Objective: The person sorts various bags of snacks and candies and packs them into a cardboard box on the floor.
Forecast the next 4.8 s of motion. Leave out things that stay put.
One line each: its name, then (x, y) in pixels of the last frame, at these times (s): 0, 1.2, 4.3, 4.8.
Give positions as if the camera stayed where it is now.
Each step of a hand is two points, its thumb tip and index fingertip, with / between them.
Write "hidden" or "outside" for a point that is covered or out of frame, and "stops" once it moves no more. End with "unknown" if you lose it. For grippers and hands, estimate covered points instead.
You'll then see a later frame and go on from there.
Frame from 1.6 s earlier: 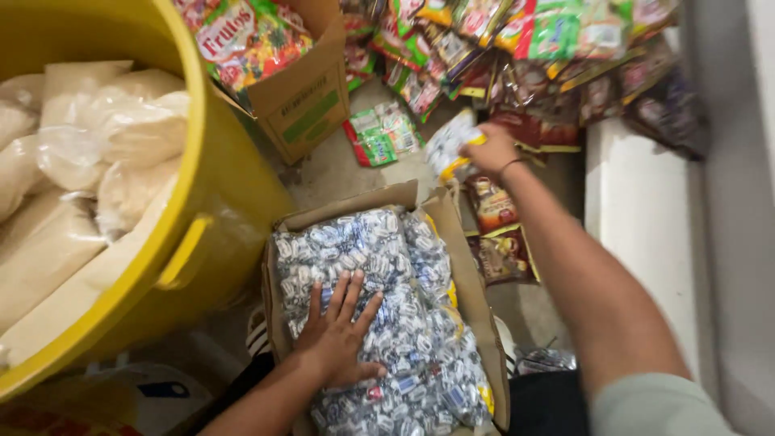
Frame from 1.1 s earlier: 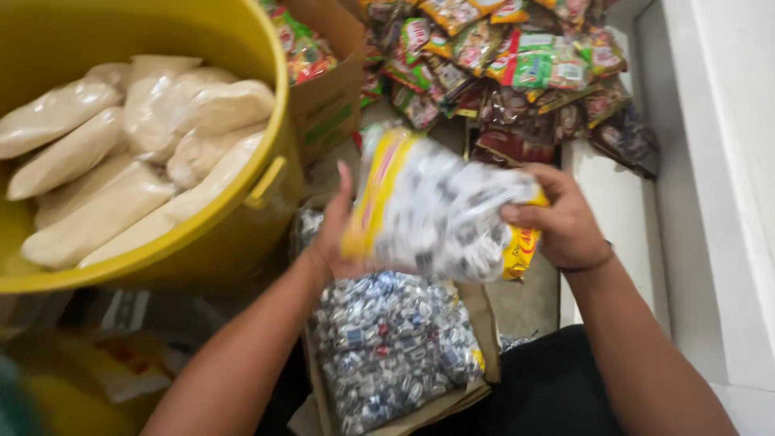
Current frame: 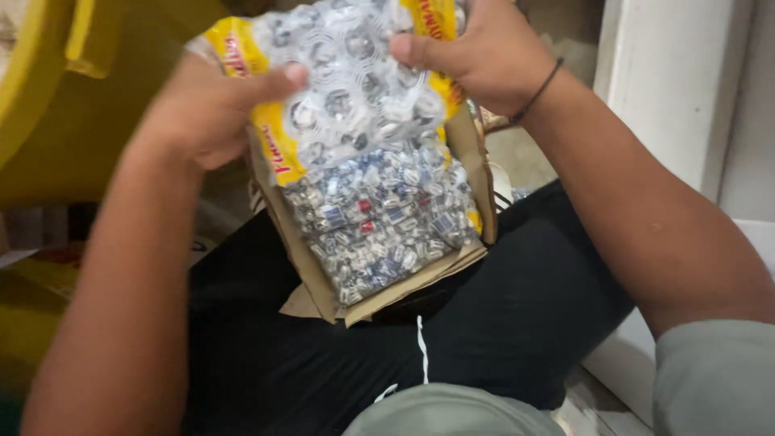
yellow-edged white candy bag: (339, 82) (378, 258) (384, 225) (384, 225)
brown and orange snack bag: (501, 31) (501, 31) (493, 33) (457, 86)
left hand: (300, 76)/(303, 49) (334, 268)/(328, 238) unknown
right hand: (399, 49)/(402, 20) (427, 243)/(460, 225) (511, 50)/(541, 35) (480, 100)/(479, 101)

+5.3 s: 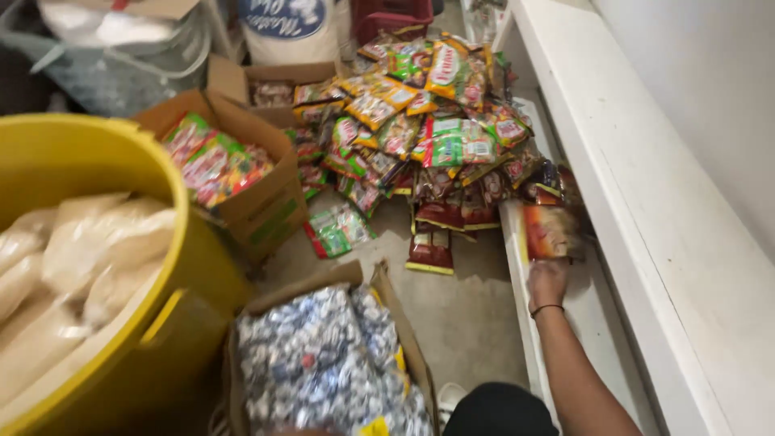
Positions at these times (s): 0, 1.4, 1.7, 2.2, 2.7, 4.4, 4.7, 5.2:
cardboard box of silver-blue candies: (329, 363) (357, 351) (375, 327) (384, 308) (378, 303) stops
White Rabbit candy bag: (491, 410) (491, 410) (491, 410) (493, 427) outside hidden (585, 408) (456, 291)
left hand: outside (289, 301)/(289, 311) (319, 278)/(317, 287) (295, 361)/(291, 364) outside outside/(374, 404) (379, 363)/(385, 329) (396, 296)/(406, 261)
right hand: (551, 260)/(550, 256) (438, 326)/(438, 331) (453, 313)/(455, 316) (455, 274)/(463, 265) outside/(472, 434) outside (583, 416)/(595, 407) (493, 278)/(502, 286)

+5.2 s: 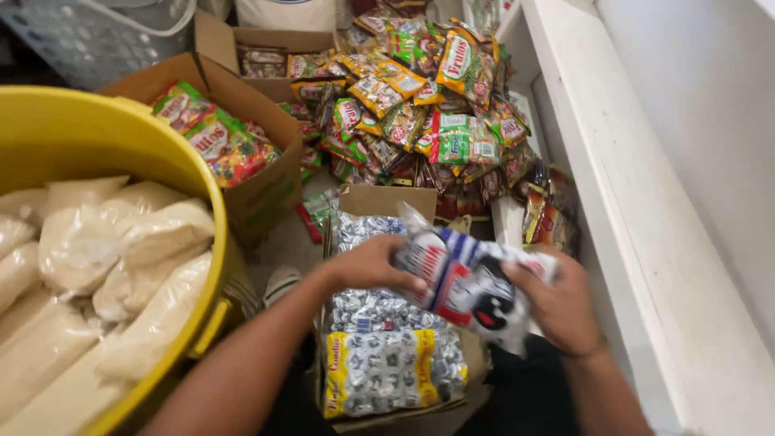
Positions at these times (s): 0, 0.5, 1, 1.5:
White Rabbit candy bag: (470, 281) (419, 230) (412, 210) (408, 193)
left hand: (419, 292)/(419, 254) (372, 223)/(370, 209) (384, 208)/(379, 204) (384, 197)/(380, 191)
right hand: (515, 270)/(522, 276) (436, 231)/(422, 214) (424, 215)/(416, 207) (431, 221)/(427, 206)

